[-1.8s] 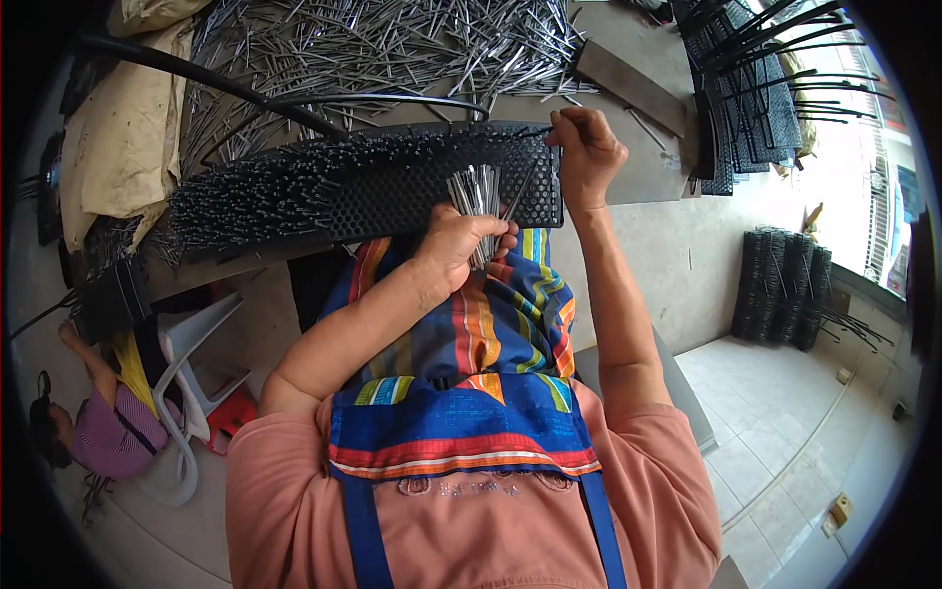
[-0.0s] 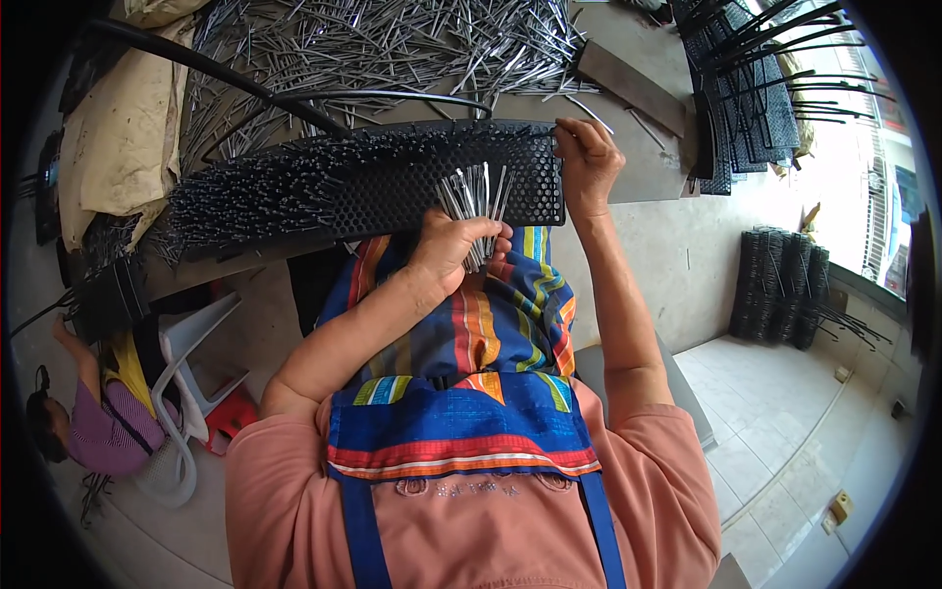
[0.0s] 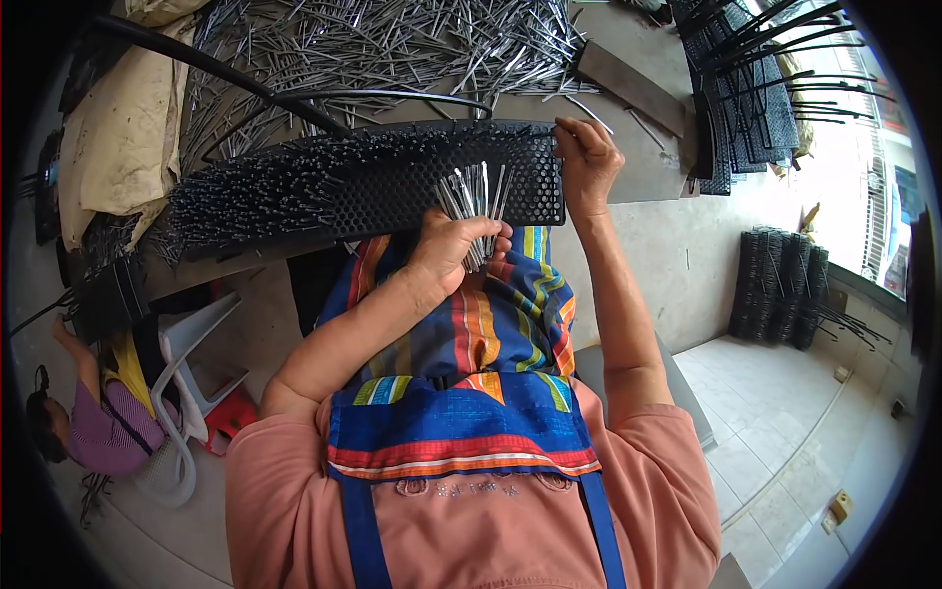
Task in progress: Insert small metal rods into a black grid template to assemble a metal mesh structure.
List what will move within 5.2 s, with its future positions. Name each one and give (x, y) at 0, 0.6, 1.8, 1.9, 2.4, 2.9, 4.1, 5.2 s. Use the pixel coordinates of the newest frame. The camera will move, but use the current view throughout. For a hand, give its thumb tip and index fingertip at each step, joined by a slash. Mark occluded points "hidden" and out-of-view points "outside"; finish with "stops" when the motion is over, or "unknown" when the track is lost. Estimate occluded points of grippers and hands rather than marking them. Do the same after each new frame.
bundle of thin metal rods: (475, 214) (471, 224) (442, 217) (442, 215) (435, 217) (440, 213) (449, 214) (457, 217)
thin metal rod: (500, 191) (501, 209) (476, 136) hidden hidden hidden hidden hidden
left hand: (498, 225)/(501, 219) (495, 239)/(498, 218) (462, 228)/(466, 215) (461, 226)/(464, 213) (457, 229)/(460, 214) (461, 226)/(464, 209) (470, 223)/(474, 213) (478, 226)/(482, 222)
right hand: (561, 133)/(562, 125) (510, 193)/(512, 195) (487, 140)/(491, 133) (490, 149)/(496, 141) (480, 127)/(482, 119) (487, 144)/(493, 138) (503, 137)/(507, 129) (538, 130)/(540, 127)

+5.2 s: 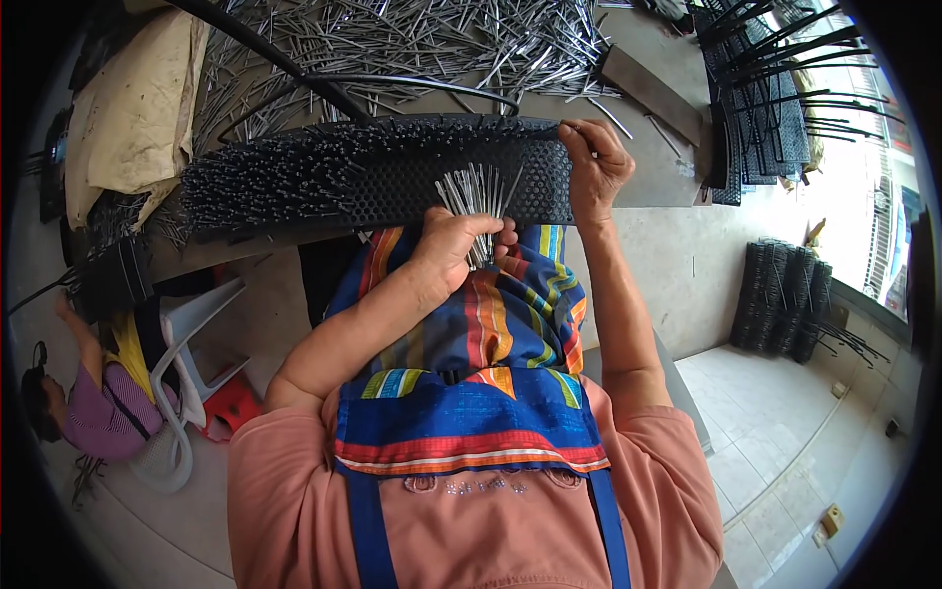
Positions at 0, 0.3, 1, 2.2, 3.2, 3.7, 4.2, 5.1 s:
bundle of thin metal rods: (477, 211) (478, 214) (477, 217) (458, 212) (459, 207) (458, 210) (464, 210) (455, 251)
thin metal rod: (512, 191) (514, 195) (502, 231) (505, 132) hidden hidden hidden hidden
thin metal rod: hidden hidden hidden hidden hidden (515, 190) (545, 134) hidden
left hand: (498, 221)/(502, 217) (497, 227)/(501, 218) (498, 228)/(504, 207) (479, 221)/(482, 210) (481, 216)/(484, 203) (485, 216)/(491, 205) (486, 216)/(491, 208) (466, 276)/(476, 246)
right hand: (562, 129)/(565, 126) (550, 130)/(554, 123) (503, 189)/(508, 191) (509, 141)/(513, 134) (515, 134)/(517, 119) (515, 177)/(522, 188) (535, 134)/(539, 129) (504, 140)/(513, 146)

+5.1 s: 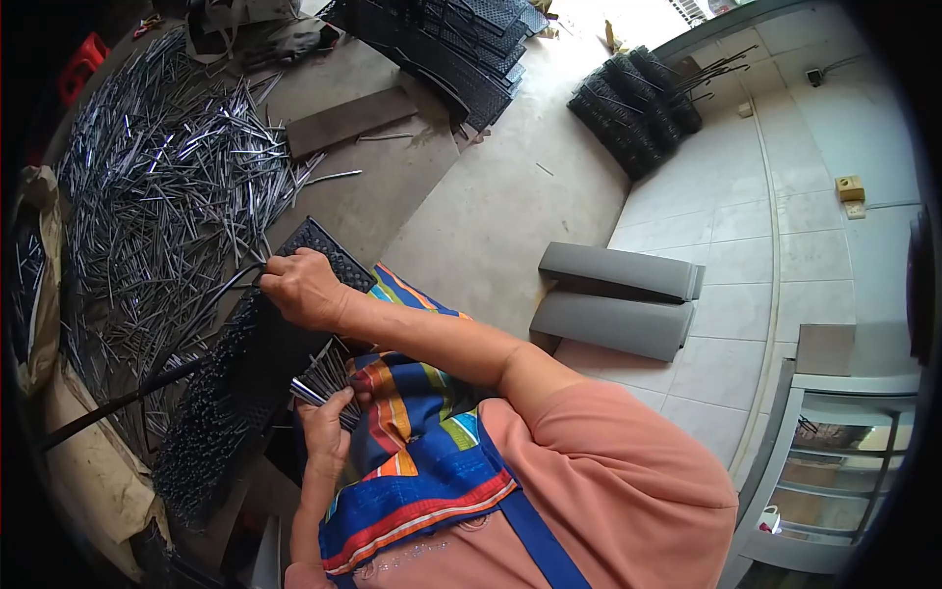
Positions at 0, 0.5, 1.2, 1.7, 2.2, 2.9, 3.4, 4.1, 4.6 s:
bundle of thin metal rods: (328, 386) (326, 409) (298, 379) (307, 375) (302, 388) (299, 391) (198, 372) (179, 361) (178, 360)
left hand: (351, 393)/(337, 367) (351, 410)/(343, 390) (319, 380)/(311, 364) (325, 374)/(319, 360) (319, 386)/(313, 372) (316, 390)/(311, 378) (221, 361)/(206, 340) (198, 346)/(188, 334) (197, 341)/(188, 331)
right hand: (272, 294)/(280, 292) (277, 291)/(273, 286) (301, 288)/(296, 285) (292, 291)/(293, 279) (303, 280)/(301, 271) (284, 270)/(287, 263) (271, 259)/(280, 255) (251, 269)/(250, 259) (193, 234)/(199, 229)

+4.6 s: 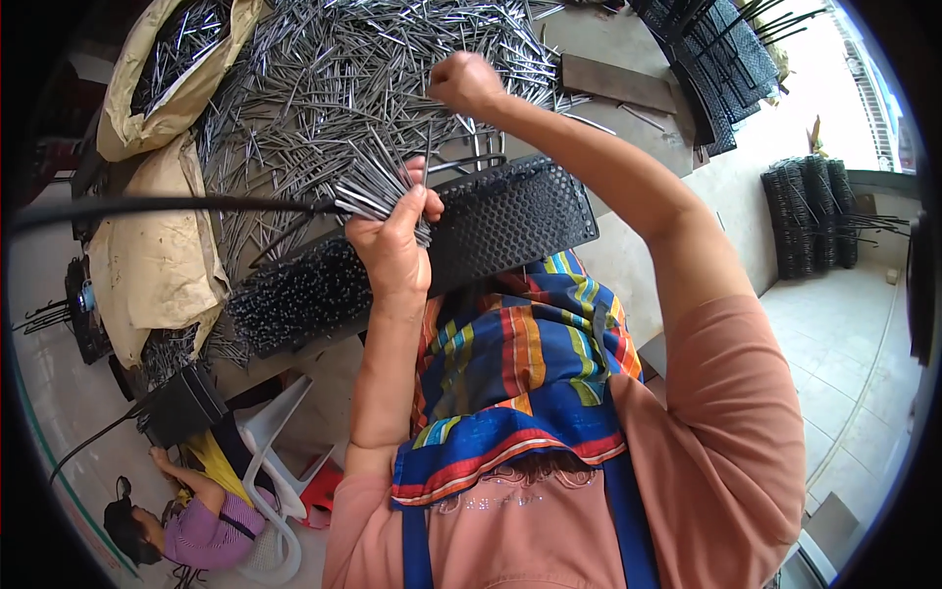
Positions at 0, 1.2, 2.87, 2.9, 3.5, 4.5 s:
bundle of thin metal rods: (383, 194) (476, 285) (483, 278) (485, 280) (495, 320) (485, 294)
thin metal rod: hidden hidden (510, 255) (511, 259) (544, 177) hidden
left hand: (419, 188)/(414, 174) (499, 288)/(497, 277) (509, 279)/(509, 263) (510, 278)/(511, 263) (513, 333)/(518, 318) (508, 292)/(505, 273)
right hand: (435, 91)/(441, 90) (488, 201)/(482, 193) (518, 214)/(520, 217) (515, 225)/(519, 229) (536, 180)/(536, 175) (502, 263)/(509, 265)

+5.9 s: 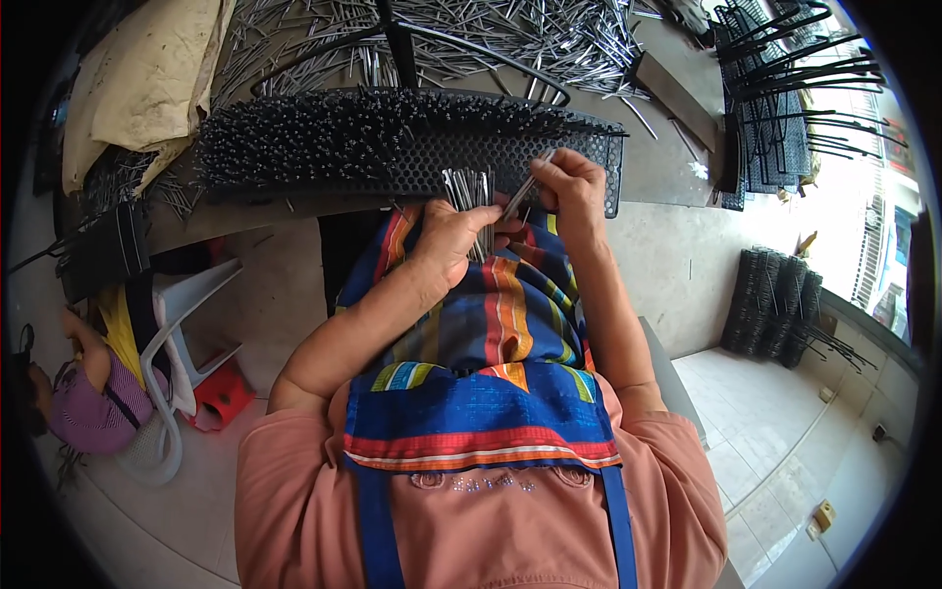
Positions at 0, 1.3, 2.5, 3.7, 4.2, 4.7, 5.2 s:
bundle of thin metal rods: (473, 209) (485, 193) (474, 216) (432, 225) (432, 220) (429, 218) (437, 223)
few thin metal rods: (525, 187) (553, 125) hidden hidden hidden hidden hidden
left hand: (503, 214)/(510, 200) (507, 202)/(510, 190) (497, 222)/(499, 210) (457, 228)/(458, 216) (453, 222)/(455, 206) (453, 219)/(453, 202) (459, 221)/(459, 210)
right hand: (531, 170)/(535, 177) (554, 132)/(559, 124) (567, 138)/(572, 129) (473, 129)/(478, 121) (466, 127)/(469, 121) (474, 143)/(479, 142) (506, 127)/(508, 124)

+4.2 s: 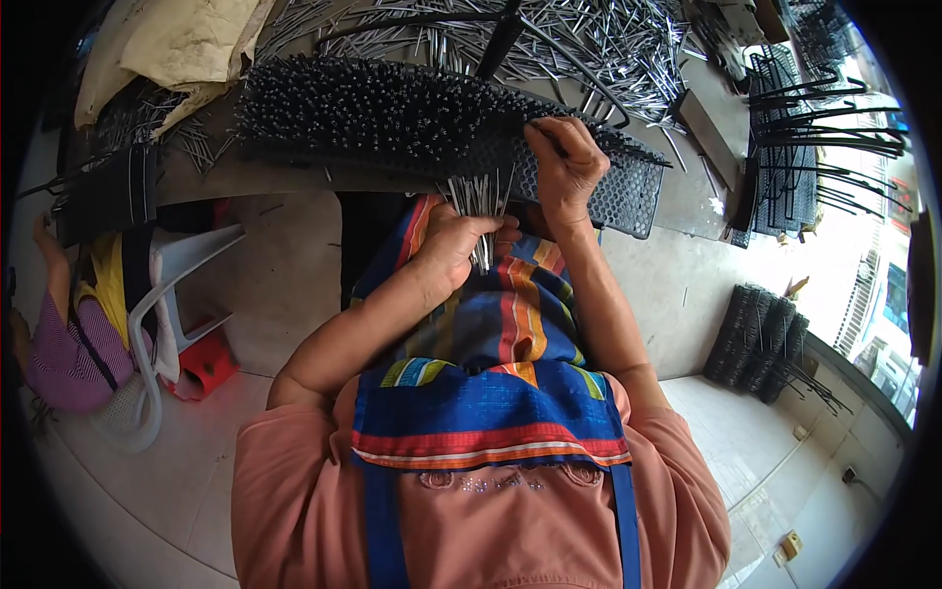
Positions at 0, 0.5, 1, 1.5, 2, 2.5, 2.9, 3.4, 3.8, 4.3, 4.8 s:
bundle of thin metal rods: (480, 214) (479, 211) (484, 217) (486, 211) (493, 210) (492, 217) (492, 231) (502, 196) (498, 199) (488, 207) (458, 198)
few thin metal rods: hidden hidden hidden hidden (525, 221) (537, 210) (575, 143) (583, 136) hidden hidden hidden
few thin metal rods: hidden hidden hidden hidden hidden hidden hidden hidden hidden (514, 214) (495, 198)
left hand: (501, 219)/(505, 204) (504, 216)/(506, 199) (507, 219)/(508, 208) (513, 216)/(511, 201) (522, 210)/(524, 192) (518, 224)/(522, 211) (507, 249)/(516, 234) (520, 207)/(524, 192) (514, 209)/(521, 195) (511, 212)/(517, 195) (486, 202)/(492, 195)
right hand: (533, 130)/(539, 125) (537, 147)/(541, 146) (572, 138)/(576, 136) (547, 134)/(550, 123) (536, 181)/(539, 185) (549, 181)/(552, 187) (574, 147)/(574, 141) (575, 143)/(577, 139) (564, 144)/(570, 137) (524, 180)/(525, 183) (507, 169)/(507, 166)

